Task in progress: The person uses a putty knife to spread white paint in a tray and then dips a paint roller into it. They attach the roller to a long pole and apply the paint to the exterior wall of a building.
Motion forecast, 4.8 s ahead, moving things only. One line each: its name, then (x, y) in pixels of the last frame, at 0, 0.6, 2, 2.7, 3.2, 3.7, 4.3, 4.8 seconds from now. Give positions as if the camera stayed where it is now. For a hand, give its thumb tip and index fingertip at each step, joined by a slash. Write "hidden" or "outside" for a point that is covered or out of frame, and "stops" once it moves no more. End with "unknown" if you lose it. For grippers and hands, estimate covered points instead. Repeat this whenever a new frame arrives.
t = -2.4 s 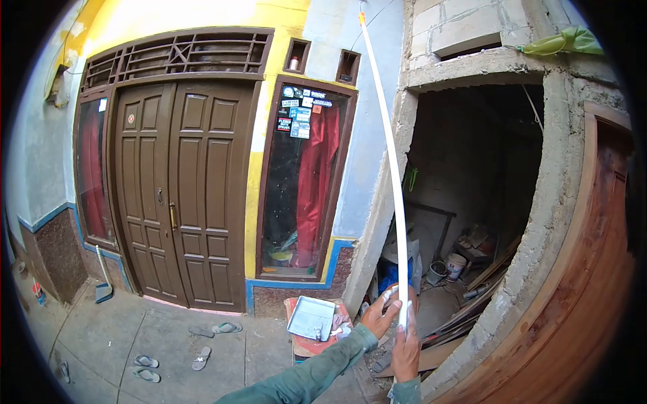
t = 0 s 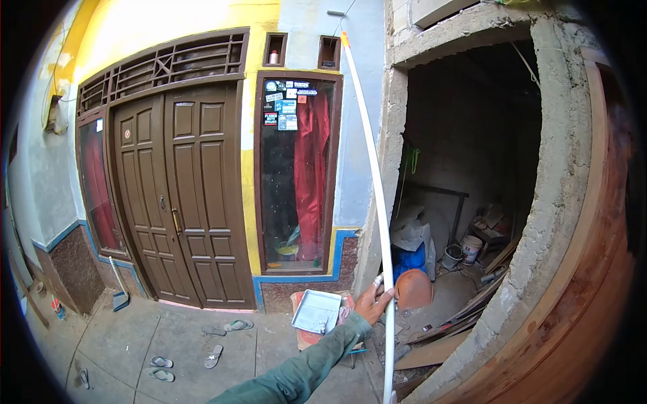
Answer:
paint roller on long white pole: hidden (387, 146) (383, 142) (362, 167) (356, 199) (354, 222) (356, 218) (354, 175)

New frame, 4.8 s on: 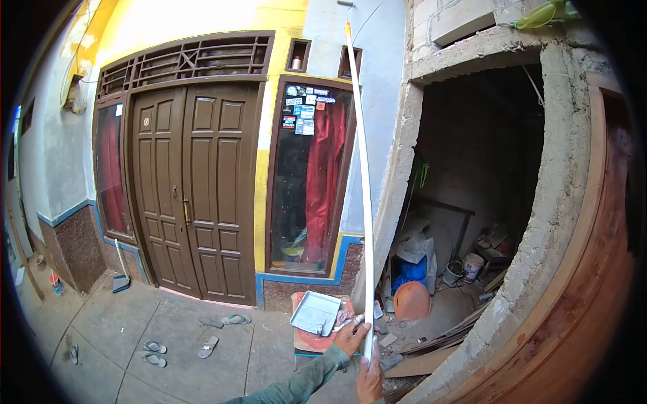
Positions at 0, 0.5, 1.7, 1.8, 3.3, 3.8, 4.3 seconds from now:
paint roller on long white pole: (365, 182) (353, 169) (357, 174) (358, 165) hidden hidden (331, 226)
left hand: (367, 326)/(369, 319) (347, 347)/(355, 346) (342, 341)/(346, 346) (342, 342)/(348, 349) unknown
right hand: (360, 366)/(370, 354) (352, 292)/(367, 268) (353, 219)/(357, 201) (352, 186)/(357, 170) unknown

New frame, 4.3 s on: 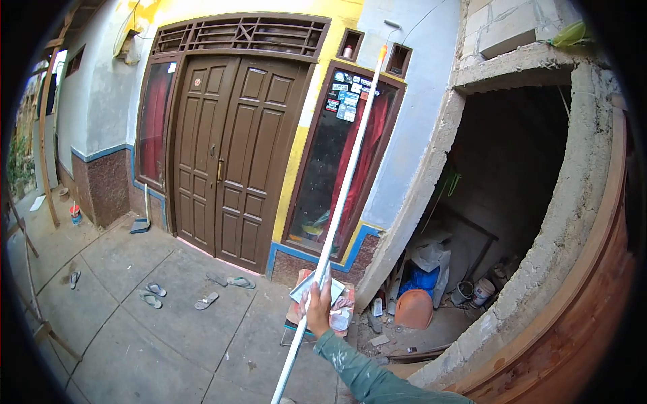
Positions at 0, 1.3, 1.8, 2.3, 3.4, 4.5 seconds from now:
paint roller on long white pole: (343, 197) hidden hidden (352, 199) (378, 171) (385, 137)

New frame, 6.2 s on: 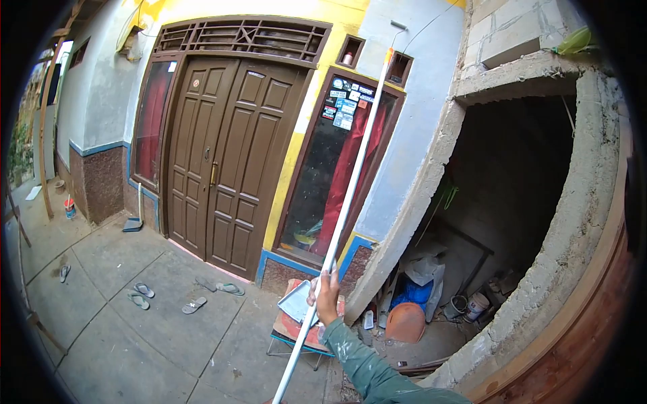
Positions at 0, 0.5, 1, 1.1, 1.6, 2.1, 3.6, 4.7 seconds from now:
paint roller on long white pole: (346, 205) (320, 221) (290, 239) (281, 265) (266, 385) (264, 361) (269, 339) (257, 342)

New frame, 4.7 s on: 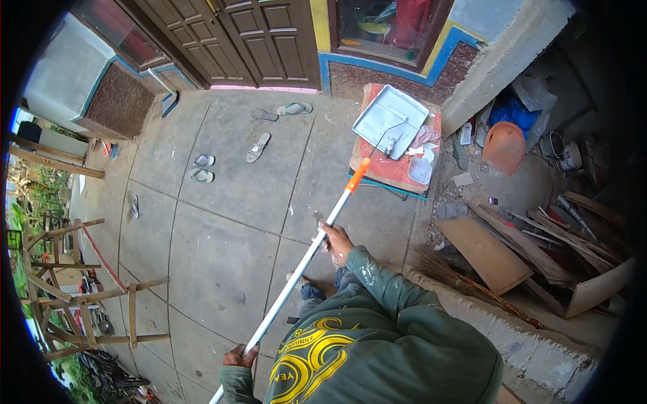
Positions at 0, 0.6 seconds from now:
paint roller on long white pole: (319, 238) (298, 244)
left hand: (257, 351)/(247, 356) (229, 359)/(223, 365)
right hand: (321, 225)/(320, 233) (300, 230)/(299, 238)

